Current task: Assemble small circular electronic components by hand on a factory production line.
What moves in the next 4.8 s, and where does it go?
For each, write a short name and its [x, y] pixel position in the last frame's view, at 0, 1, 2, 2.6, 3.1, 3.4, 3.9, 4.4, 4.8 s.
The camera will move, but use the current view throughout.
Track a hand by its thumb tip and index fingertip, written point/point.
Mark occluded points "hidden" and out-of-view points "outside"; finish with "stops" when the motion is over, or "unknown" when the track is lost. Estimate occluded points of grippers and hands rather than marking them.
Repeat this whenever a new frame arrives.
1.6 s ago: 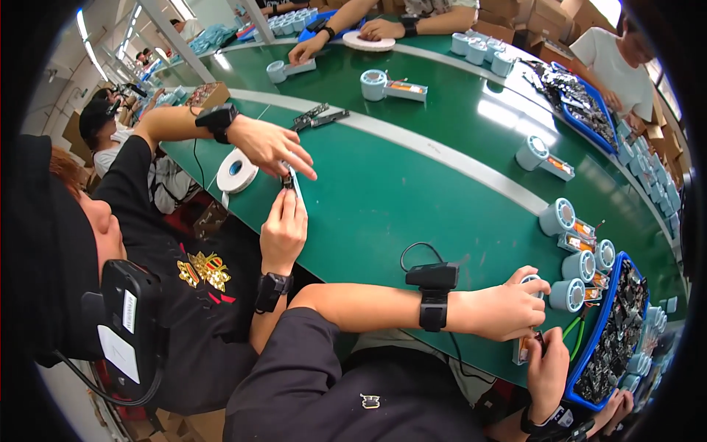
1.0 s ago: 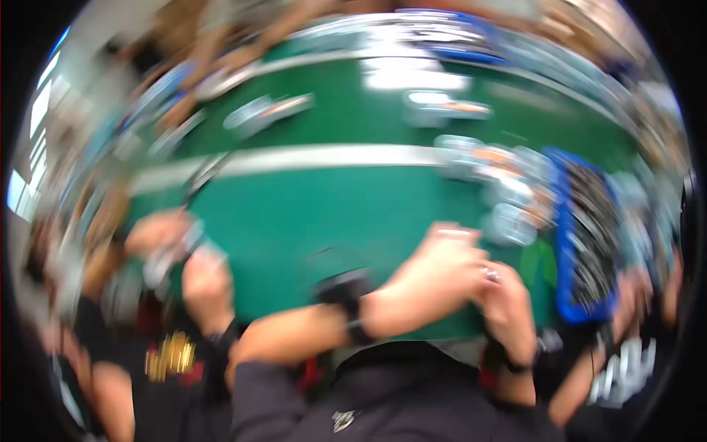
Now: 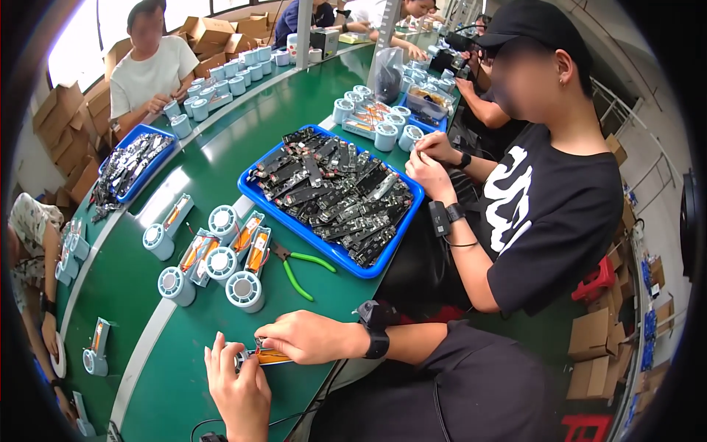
light blue handheld fan housing: [256, 357] [221, 362] [204, 390] [118, 374] [81, 373] stops
light blue handheld fan housing: [97, 350] [97, 350] [97, 350] [97, 350] [123, 286] [130, 308] [237, 371] [203, 404] [222, 373]
narrow black circuit board: [263, 344] [260, 363] [290, 356] [157, 327] [133, 245] stops
narrow black circuit board: hidden hidden hidden hidden hidden [271, 148] [264, 143] [178, 407] [200, 395]
left hand: [252, 367]/[252, 363] [257, 375]/[254, 367] [254, 384]/[251, 382] [142, 368]/[138, 372] [116, 299]/[101, 292] [131, 336]/[117, 317] [211, 383]/[210, 358] [193, 411]/[169, 396] [210, 401]/[186, 369]
right hand: [267, 347]/[261, 340] [268, 364]/[259, 355] [283, 367]/[260, 359] [293, 340]/[273, 334] [314, 236]/[308, 232] [283, 147]/[277, 144] [262, 127]/[260, 125] [225, 410]/[211, 399] [233, 391]/[223, 389]

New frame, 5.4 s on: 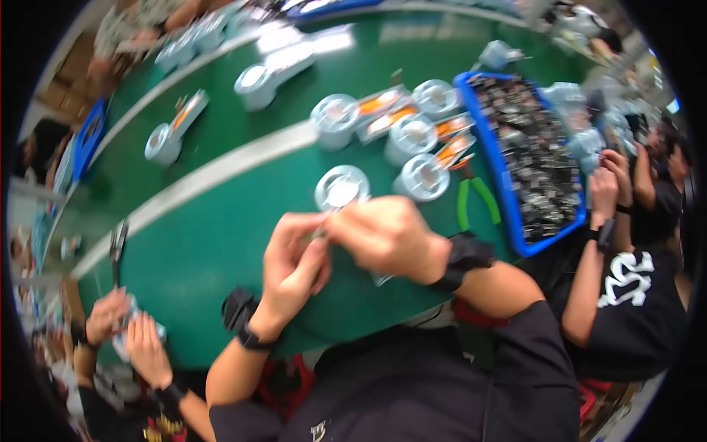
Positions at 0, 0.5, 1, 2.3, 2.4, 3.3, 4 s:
light blue handheld fan housing: [348, 204] [334, 210] [320, 208] [327, 210] [326, 209] [320, 206] [348, 225]
narrow black circuit board: [320, 234] [302, 249] [290, 246] [303, 250] [302, 250] hidden [318, 249]
left hand: [319, 246]/[321, 218] [313, 258]/[307, 235] [297, 253]/[293, 234] [304, 259]/[302, 239] [304, 258]/[303, 237] [283, 249]/[289, 244] [323, 255]/[319, 223]
right hand: [339, 234]/[338, 228] [332, 249]/[334, 241] [320, 247]/[327, 240] [320, 253]/[337, 236] [319, 253]/[335, 237] [313, 246]/[339, 235] [350, 231]/[339, 220]

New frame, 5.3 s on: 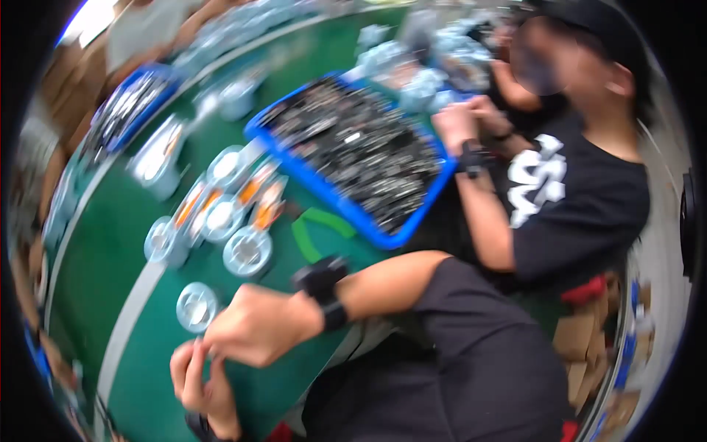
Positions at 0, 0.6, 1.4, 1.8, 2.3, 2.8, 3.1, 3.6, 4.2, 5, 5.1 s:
light blue handheld fan housing: [203, 312] [205, 299] [186, 295] [200, 291] [216, 296] [222, 329] [241, 325] [242, 329] [246, 332] [239, 344] [250, 329]
narrow black circuit board: hidden hidden hidden hidden [218, 323] [225, 358] [227, 353] [222, 339] [225, 334] [210, 341] [215, 334]
left hand: [217, 350]/[200, 339] [202, 334]/[189, 320] [147, 268]/[136, 230] [191, 323]/[179, 307] [225, 326]/[212, 304] [235, 357]/[223, 342] [236, 356]/[223, 337] [253, 358]/[245, 344] [251, 356]/[244, 343] [253, 357]/[241, 340] [255, 348]/[241, 330]
right hand: [225, 350]/[215, 344] [213, 339]/[219, 329] [188, 325]/[189, 317] [210, 314]/[207, 311] [230, 315]/[226, 311] [242, 353]/[232, 344] [248, 347]/[246, 341] [256, 352]/[253, 349] [258, 357]/[256, 356] [275, 357]/[251, 350] [224, 169]/[216, 164]

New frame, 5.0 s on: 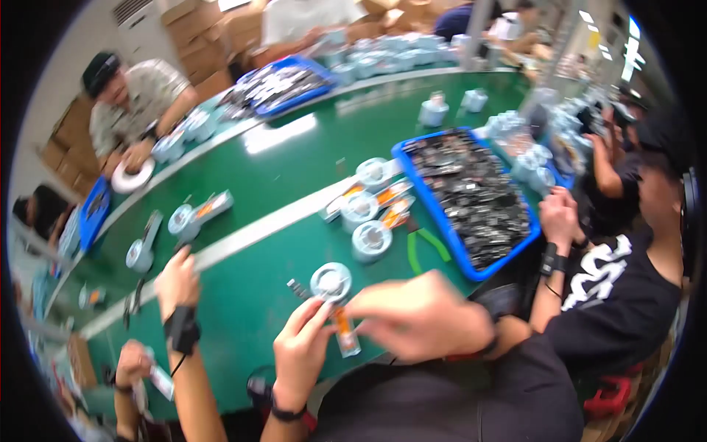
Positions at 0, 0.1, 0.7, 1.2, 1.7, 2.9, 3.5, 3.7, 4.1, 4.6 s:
light blue handheld fan housing: [337, 303] [341, 300] [353, 305] [341, 300] [347, 297] [364, 305] [354, 297] [341, 293] stops
light blue handheld fan housing: [433, 109] [433, 109] [458, 85] [256, 201] [235, 277] [217, 288] stops
light blue handheld fan housing: [197, 218] [197, 218] [197, 218] [197, 218] [176, 309] [187, 317] stops
narrow black circuit board: [304, 295] [308, 293] [362, 319] [344, 320] hidden hidden [384, 301] [382, 301] [379, 301] [375, 302]
left hand: [332, 322]/[333, 303] [338, 316]/[339, 295] [370, 321]/[360, 304] [359, 320]/[351, 302] [374, 318]/[366, 294] [366, 306]/[367, 305] [361, 304]/[355, 300] [362, 304]/[354, 298] [355, 318]/[347, 302] [335, 314]/[336, 306]
right hand: [372, 317]/[358, 304] [413, 176]/[403, 170] [421, 84]/[417, 71] [277, 212]/[242, 175] [230, 291]/[209, 275] [388, 318]/[392, 311] [373, 301]/[375, 291] [375, 303]/[373, 291] [378, 307]/[371, 291] [372, 312]/[372, 293]

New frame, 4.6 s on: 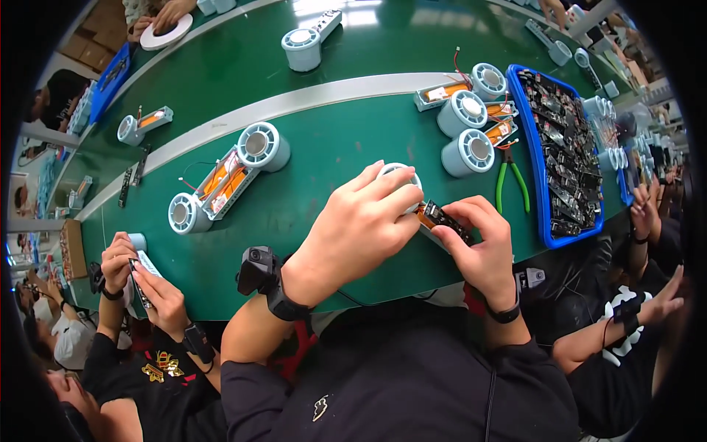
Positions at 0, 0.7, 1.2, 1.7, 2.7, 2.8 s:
light blue handheld fan housing: [416, 206] [433, 194] [278, 53] [444, 44] stops
light blue handheld fan housing: [246, 165] [246, 165] [246, 165] [200, 188] [143, 197] [143, 197]
light blue handheld fan housing: [200, 199] [200, 199] [200, 199] [164, 259] [147, 257] [147, 257]
light blue handheld fan housing: [140, 126] [140, 126] [140, 126] [140, 126] [355, 141] [368, 144]
narrow black circuit board: [445, 221] [451, 235] [287, 49] [343, 44] stops
left hand: [403, 224]/[407, 215] [417, 222]/[420, 212] [274, 60]/[269, 61] [226, 200]/[197, 177] [381, 183]/[386, 178] [406, 208]/[411, 206]
right hand: [438, 232]/[446, 209] [457, 221]/[442, 207] [456, 221]/[453, 202] [460, 225]/[455, 210] [478, 218]/[455, 218] [478, 219]/[454, 219]

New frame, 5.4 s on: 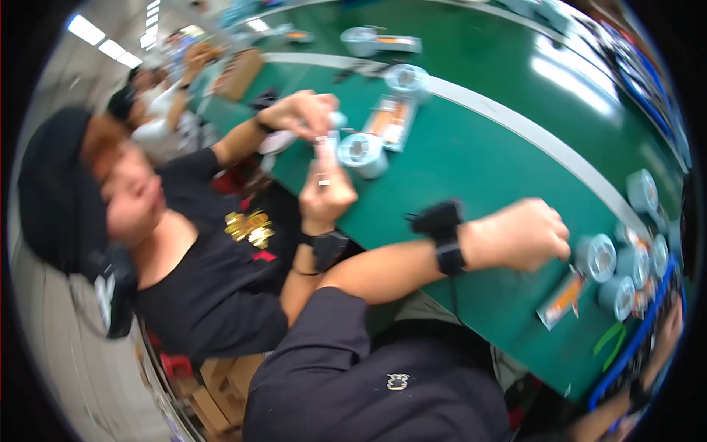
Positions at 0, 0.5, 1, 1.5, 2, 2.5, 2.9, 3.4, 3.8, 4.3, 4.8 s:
light blue handheld fan housing: [582, 276] [577, 270] [573, 264] [579, 260] [585, 262] [571, 257] [585, 263] [586, 258] [583, 257] [584, 257] [578, 256]
narrow black circuit board: hidden [599, 299] [567, 217] [565, 257] [565, 253] [566, 248] [579, 252] [579, 251] [572, 252] [573, 255] [569, 258]
left hand: [545, 252]/[549, 255] [571, 290]/[600, 275] [575, 227]/[594, 212] [576, 279]/[575, 270] [562, 281]/[567, 275] [556, 243]/[575, 229] [569, 259]/[582, 246] [578, 264]/[587, 251] [575, 267]/[582, 254] [576, 272]/[578, 262] [571, 279]/[572, 266]
right hand: [673, 305]/[674, 292] [606, 302]/[611, 286] [555, 301]/[574, 291] [579, 264]/[584, 264] [601, 271]/[604, 258] [573, 261]/[577, 257] [593, 273]/[594, 267] [590, 266]/[595, 252] [588, 264]/[591, 252] [585, 269]/[589, 262] [584, 265]/[593, 264]

